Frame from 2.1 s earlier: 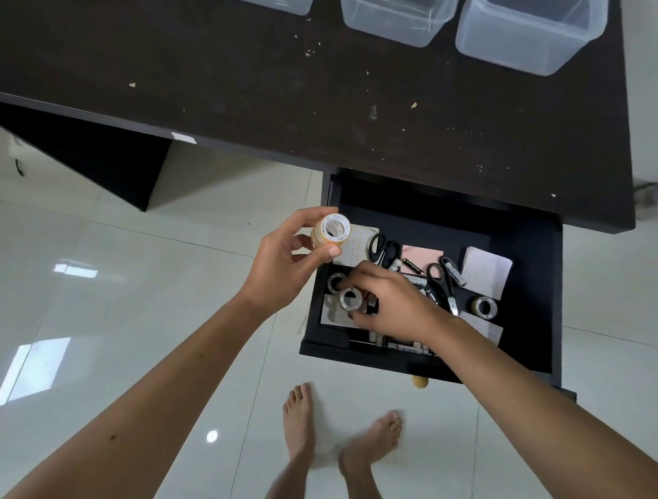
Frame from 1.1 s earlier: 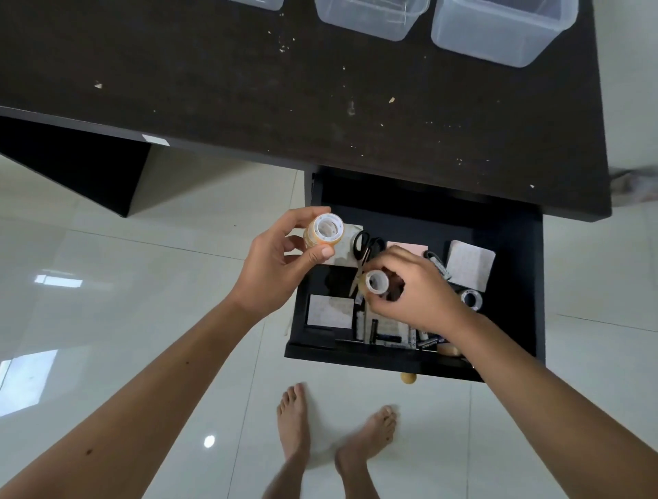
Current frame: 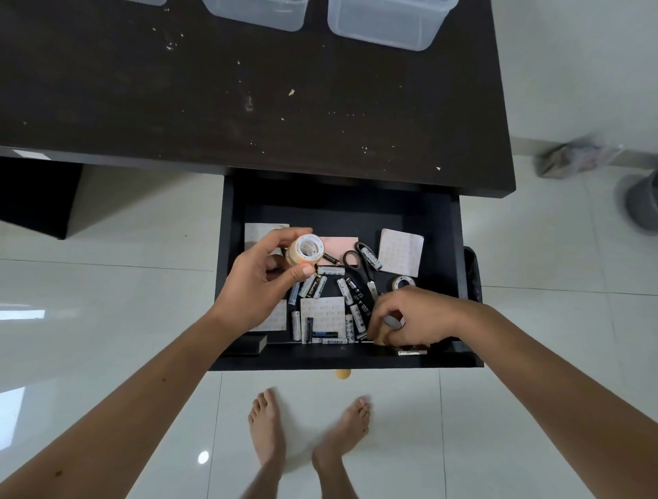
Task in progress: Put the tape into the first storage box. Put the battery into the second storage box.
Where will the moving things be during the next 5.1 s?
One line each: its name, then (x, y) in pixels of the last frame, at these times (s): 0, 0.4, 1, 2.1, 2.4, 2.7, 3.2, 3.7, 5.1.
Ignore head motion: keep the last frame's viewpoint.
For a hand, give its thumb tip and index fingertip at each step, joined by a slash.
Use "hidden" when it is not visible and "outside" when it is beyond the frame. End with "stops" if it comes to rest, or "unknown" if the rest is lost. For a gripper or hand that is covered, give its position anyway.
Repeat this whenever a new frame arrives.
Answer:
stack of tape rolls: (305, 250) (303, 254) (303, 260) (316, 261) (318, 264) (316, 264) (234, 186) outside outside
bunch of yellowish tape rolls: (390, 325) (386, 327) (366, 295) (413, 292) (409, 288) (408, 289) (298, 181) outside outside
left hand: (312, 270)/(310, 232) (309, 275)/(309, 235) (305, 281)/(306, 244) (320, 281)/(323, 244) (321, 282)/(325, 246) (317, 282)/(321, 246) (230, 194)/(219, 149) outside outside
right hand: (385, 341)/(366, 337) (379, 341)/(365, 333) (359, 314)/(343, 295) (397, 300)/(406, 288) (403, 297)/(405, 288) (404, 298)/(400, 287) (283, 197)/(279, 161) outside outside

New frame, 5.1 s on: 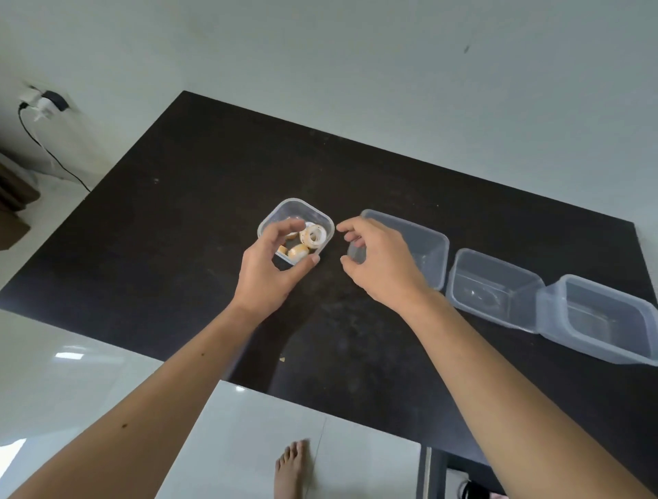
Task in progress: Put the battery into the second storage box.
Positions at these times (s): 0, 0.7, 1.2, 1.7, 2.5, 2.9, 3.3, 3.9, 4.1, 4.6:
left hand: (315, 260)/(300, 229) outside outside outside outside outside outside outside outside outside
right hand: (341, 257)/(339, 226) outside outside outside outside outside outside outside outside outside

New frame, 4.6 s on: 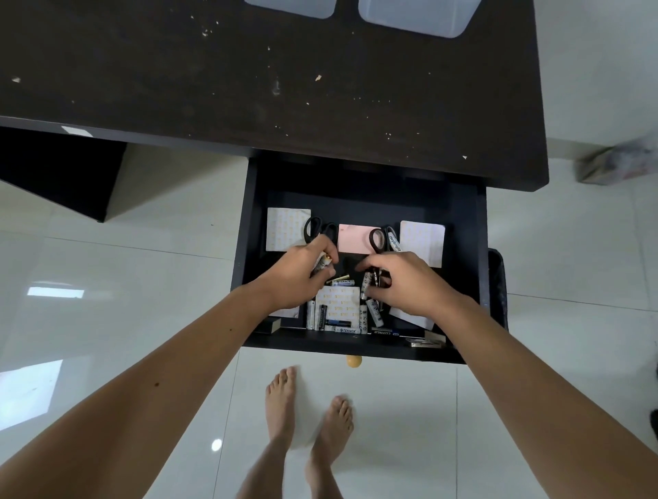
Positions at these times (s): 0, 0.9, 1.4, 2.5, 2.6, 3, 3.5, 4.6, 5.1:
handful of batteries: (323, 262) (333, 269) (321, 260) (326, 270) (326, 270) (322, 261) (317, 257) (303, 265) (303, 276)
handful of batteries: (375, 278) (395, 277) (394, 295) (409, 277) (406, 277) (394, 276) (407, 275) (400, 290) (388, 301)
left hand: (330, 267)/(334, 261) (342, 271)/(337, 270) (323, 256)/(342, 257) (336, 286)/(337, 277) (337, 284)/(337, 276) (339, 265)/(340, 266) (333, 271)/(338, 269) (332, 284)/(332, 284) (305, 303)/(321, 285)
right hand: (367, 293)/(358, 277) (382, 277)/(366, 268) (374, 313)/(378, 303) (387, 289)/(392, 286) (380, 287)/(382, 280) (376, 285)/(377, 273) (381, 281)/(382, 284) (381, 301)/(366, 282) (367, 326)/(367, 306)

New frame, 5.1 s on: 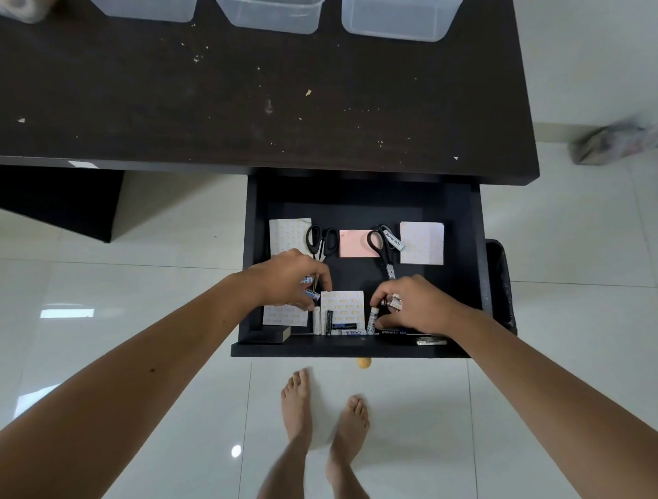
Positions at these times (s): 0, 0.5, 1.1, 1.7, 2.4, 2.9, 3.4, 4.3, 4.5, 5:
handful of batteries: (308, 285) (308, 287) (310, 273) (313, 292) (319, 304) (319, 292) (319, 295) (310, 300) (310, 299) (317, 282)
handful of batteries: (393, 301) (406, 295) (403, 300) (383, 307) (376, 314) (374, 316) (398, 298) (405, 312) (405, 313) (424, 294)
left hand: (312, 310)/(327, 290) (307, 309)/(315, 294) (334, 289)/(330, 281) (330, 314)/(320, 303) (331, 326)/(330, 316) (334, 302)/(350, 293) (342, 311)/(331, 305) (318, 329)/(318, 302) (320, 332)/(319, 305) (342, 308)/(326, 294)
right hand: (374, 327)/(372, 308) (381, 317)/(387, 306) (386, 304)/(388, 304) (361, 331)/(370, 321) (356, 333)/(355, 331) (361, 333)/(354, 327) (376, 313)/(381, 311) (390, 333)/(385, 328) (390, 332)/(384, 327) (406, 293)/(397, 291)

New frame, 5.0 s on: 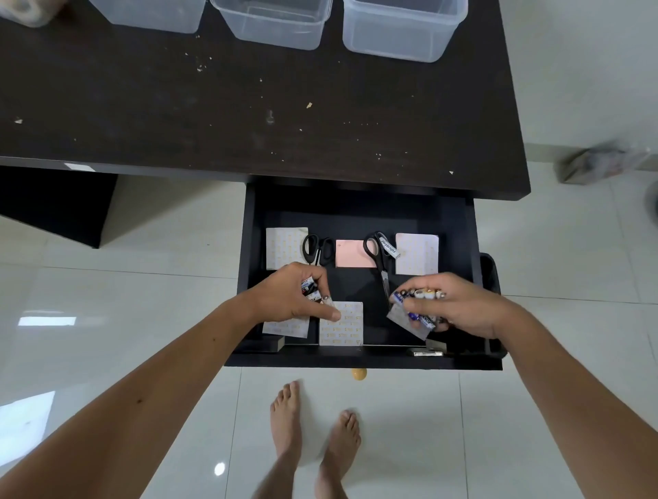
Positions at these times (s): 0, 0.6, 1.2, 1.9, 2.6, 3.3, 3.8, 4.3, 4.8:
handful of batteries: (314, 291) (292, 261) (254, 239) (175, 130) (352, 245) (332, 248) (335, 246) (333, 251) (231, 174)
handful of batteries: (419, 305) (421, 276) (394, 249) (279, 110) (444, 259) (395, 253) (412, 256) (406, 261) (326, 166)
large black-handled scissors: (379, 260) (379, 260) (379, 260) (379, 260) (379, 260) (379, 260) (375, 263) (359, 268) (359, 268)
left hand: (339, 317)/(322, 304) (316, 245)/(326, 251) (279, 223)/(282, 221) (195, 93)/(198, 97) (388, 249)/(380, 249) (364, 247)/(358, 248) (365, 245)/(360, 246) (364, 249)/(360, 250) (257, 155)/(257, 161)
right hand: (402, 303)/(393, 301) (402, 264)/(380, 259) (370, 248)/(358, 235) (228, 93)/(225, 93) (415, 254)/(425, 256) (381, 248)/(388, 250) (394, 251)/(392, 248) (392, 250)/(382, 231) (284, 155)/(282, 137)

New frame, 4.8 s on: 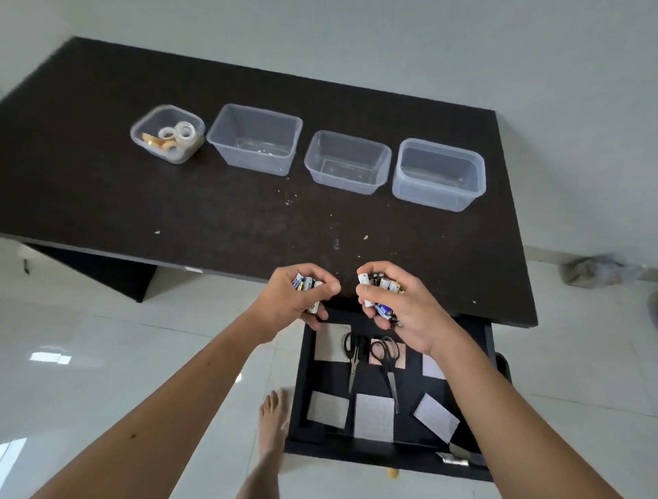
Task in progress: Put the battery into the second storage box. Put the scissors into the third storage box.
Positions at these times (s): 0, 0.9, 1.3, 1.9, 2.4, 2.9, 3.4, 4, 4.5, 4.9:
handful of batteries: (307, 289) (244, 124) (252, 151) (245, 151) stops
handful of batteries: (380, 293) (277, 125) (271, 151) (270, 156) stops
white battery: hidden (194, 103) (194, 103) (194, 103) (188, 139) (220, 102) hidden hidden hidden hidden
small black-handled scissors: (355, 356) (355, 356) (355, 356) (355, 356) (355, 356) (355, 356) (355, 356) (353, 352) (348, 354) (356, 338)
large black-handled scissors: (389, 365) (389, 365) (389, 365) (389, 365) (389, 365) (389, 365) (389, 365) (385, 360) (394, 358) (399, 355)
left hand: (337, 288)/(335, 290) (251, 113)/(251, 109) (244, 117)/(247, 112) (207, 130)/(212, 123) (206, 183)/(209, 174) (229, 184)/(234, 177) (312, 246)/(314, 227) (363, 364)/(346, 327) (354, 366)/(346, 343) (356, 349)/(356, 315)
right hand: (358, 292)/(356, 278) (244, 106)/(251, 98) (260, 118)/(252, 107) (227, 168)/(231, 157) (237, 193)/(236, 190) (267, 141)/(264, 131) (333, 216)/(333, 205) (385, 379)/(393, 344) (394, 375)/(401, 346) (401, 362)/(407, 327)

